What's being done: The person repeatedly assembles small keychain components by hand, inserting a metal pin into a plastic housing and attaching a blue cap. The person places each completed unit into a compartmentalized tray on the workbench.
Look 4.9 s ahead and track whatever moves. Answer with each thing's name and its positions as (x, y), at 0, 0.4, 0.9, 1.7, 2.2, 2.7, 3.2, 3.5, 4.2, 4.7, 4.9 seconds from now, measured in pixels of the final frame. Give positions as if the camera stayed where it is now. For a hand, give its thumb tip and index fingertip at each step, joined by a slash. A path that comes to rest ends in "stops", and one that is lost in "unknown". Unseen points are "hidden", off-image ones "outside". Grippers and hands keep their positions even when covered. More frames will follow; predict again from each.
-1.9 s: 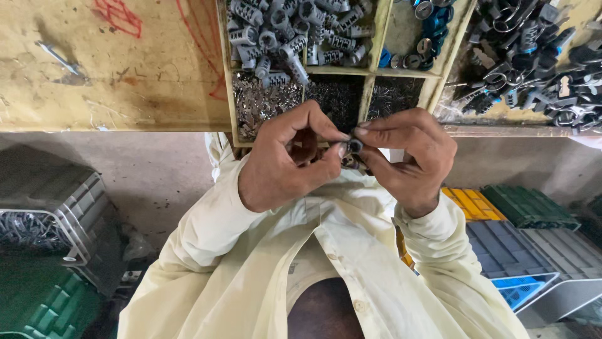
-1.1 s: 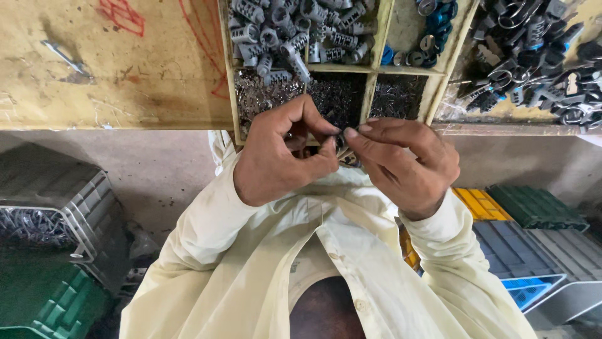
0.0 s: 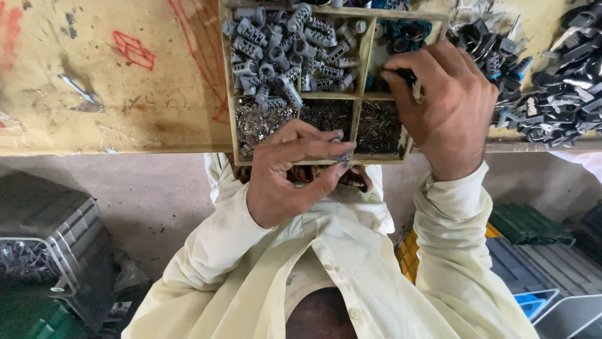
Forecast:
grey plastic lock housing: (341, 151) (347, 149) (359, 146) (367, 157) (359, 162) (387, 161) (454, 123) (454, 119) (462, 122) (454, 124) (454, 118)
blue metal cap: hidden hidden hidden (375, 149) (363, 164) (398, 163) (467, 126) (466, 123) (469, 122) (461, 126) (465, 121)
black-headed keys on ring: hidden hidden hidden hidden hidden hidden (485, 133) (471, 129) (466, 121) (459, 131) (466, 127)
left hand: (335, 173)/(344, 148) (341, 166)/(349, 140) (356, 166)/(365, 123) (359, 170)/(370, 143) (353, 169)/(361, 147) (391, 175)/(400, 151) (457, 137)/(467, 116) (458, 131)/(468, 112) (465, 130)/(466, 111) (454, 129)/(444, 115) (455, 129)/(454, 109)
right hand: (390, 73)/(396, 68) (379, 91)/(387, 75) (384, 129)/(393, 123) (379, 156)/(393, 135) (368, 169)/(371, 162) (403, 158)/(414, 149) (484, 134)/(505, 129) (469, 134)/(482, 130) (462, 130)/(473, 123) (444, 128)/(461, 115) (449, 129)/(475, 116)

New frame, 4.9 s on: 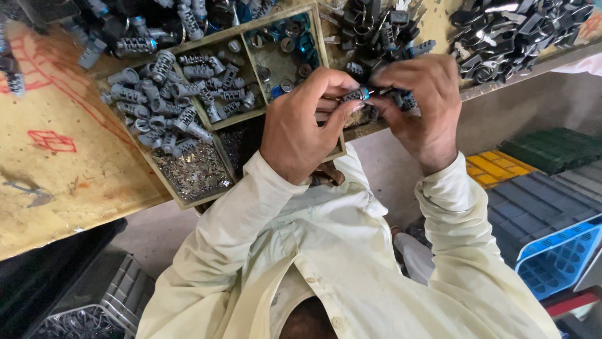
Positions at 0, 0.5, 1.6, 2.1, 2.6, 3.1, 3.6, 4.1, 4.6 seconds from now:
small metal plate with pin: hidden hidden hidden hidden (212, 182) (220, 183) (273, 171) (277, 170) (277, 175)
left hand: (359, 105)/(349, 85) (357, 103)/(351, 100) (241, 186)/(229, 178) (207, 191)/(196, 183) (210, 187)/(204, 178) (215, 186)/(210, 175) (263, 183)/(267, 165) (265, 186)/(266, 167) (269, 186)/(268, 174)
right hand: (372, 99)/(384, 78) (373, 95)/(374, 86) (261, 169)/(250, 156) (258, 159)/(258, 150) (268, 156)/(268, 149) (276, 156)/(279, 149) (293, 172)/(289, 164) (291, 169)/(291, 159) (290, 171)/(289, 168)

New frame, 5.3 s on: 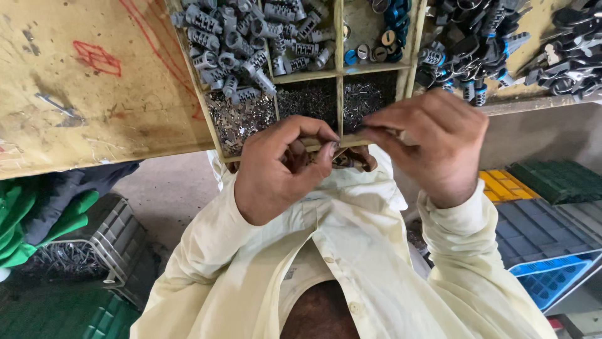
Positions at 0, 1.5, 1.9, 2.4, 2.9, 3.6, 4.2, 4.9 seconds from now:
small metal plate with pin: (336, 144) (379, 145) (373, 140) (384, 141) (383, 142) (381, 145) (269, 137) (331, 148)
grey plastic lock housing: hidden hidden hidden hidden hidden hidden (280, 38) (342, 152)
left hand: (334, 154)/(331, 137) (366, 150)/(377, 142) (370, 149)/(372, 136) (374, 145)/(383, 140) (378, 146)/(379, 136) (374, 156)/(379, 143) (264, 144)/(257, 134) (329, 162)/(318, 152)
right hand: (361, 129)/(373, 118) (384, 147)/(398, 142) (397, 136)/(407, 129) (390, 151)/(403, 146) (392, 149)/(400, 140) (381, 140)/(397, 141) (297, 51)/(306, 27) (343, 150)/(358, 139)

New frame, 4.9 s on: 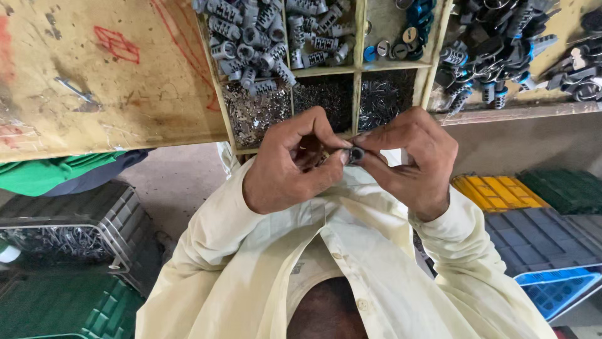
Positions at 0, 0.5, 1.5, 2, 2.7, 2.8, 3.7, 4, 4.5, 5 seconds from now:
grey plastic lock housing: (356, 153) (351, 150) (320, 135) (366, 140) (360, 186) (359, 192) (443, 105) (437, 97) hidden hidden
blue metal cap: hidden hidden hidden (375, 129) (365, 195) (364, 202) (458, 108) (450, 99) hidden hidden
black-headed keys on ring: hidden hidden hidden hidden hidden hidden (482, 98) (466, 98) (468, 102) hidden
left hand: (343, 163)/(333, 153) (340, 162)/(328, 149) (316, 153)/(319, 131) (358, 154)/(368, 124) (354, 196)/(367, 190) (347, 212)/(363, 201) (446, 118)/(462, 93) (442, 111)/(452, 84) (447, 166)/(450, 123) (280, 140)/(274, 127)
right hand: (357, 151)/(373, 140) (356, 144)/(371, 142) (383, 48)/(391, 46) (382, 138)/(396, 119) (370, 191)/(378, 184) (372, 203)/(377, 191) (484, 111)/(505, 100) (464, 112)/(484, 104) (474, 120)/(464, 110) (343, 131)/(337, 110)

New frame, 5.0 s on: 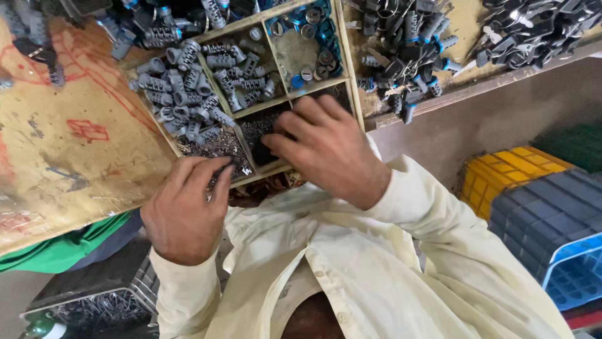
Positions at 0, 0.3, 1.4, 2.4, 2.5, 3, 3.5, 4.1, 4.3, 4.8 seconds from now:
small metal plate with pin: hidden (228, 168) (292, 160) (285, 173) (282, 169) (304, 156) (323, 146) (271, 164) (242, 176) (231, 165)
left hand: (231, 170)/(222, 160) (226, 174)/(222, 168) (281, 171)/(285, 155) (282, 181)/(285, 169) (278, 181)/(278, 167) (301, 168)/(300, 155) (312, 151)/(325, 148) (270, 176)/(266, 164) (244, 184)/(244, 173) (228, 174)/(224, 164)
right hand: (284, 149)/(270, 134) (279, 158)/(276, 147) (304, 161)/(304, 153) (316, 134)/(319, 123) (316, 130)/(315, 123) (333, 142)/(336, 130) (330, 150)/(340, 145) (293, 171)/(276, 169) (266, 182)/(248, 178) (235, 89)/(221, 72)

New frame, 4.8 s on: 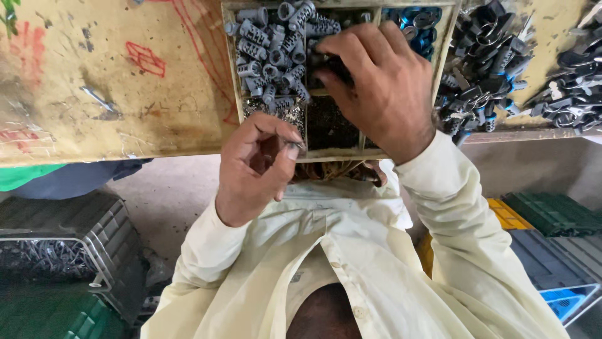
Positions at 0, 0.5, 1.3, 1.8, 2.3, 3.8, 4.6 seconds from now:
small metal plate with pin: (296, 144) (358, 161) hidden hidden hidden hidden hidden
grey plastic lock housing: (317, 58) (366, 165) (381, 163) (356, 154) (379, 161) (458, 105) hidden
blue metal cap: hidden hidden hidden hidden (379, 161) (471, 108) (457, 131)
left hand: (291, 153)/(290, 142) (348, 173)/(346, 162) (368, 179)/(370, 161) (348, 172)/(355, 150) (374, 172)/(382, 136) (469, 119)/(472, 97) (451, 143)/(449, 129)
right hand: (328, 73)/(332, 51) (368, 169)/(378, 151) (371, 164)/(392, 162) (423, 64)/(423, 49) (388, 164)/(388, 154) (483, 127)/(489, 119) (512, 103)/(523, 91)

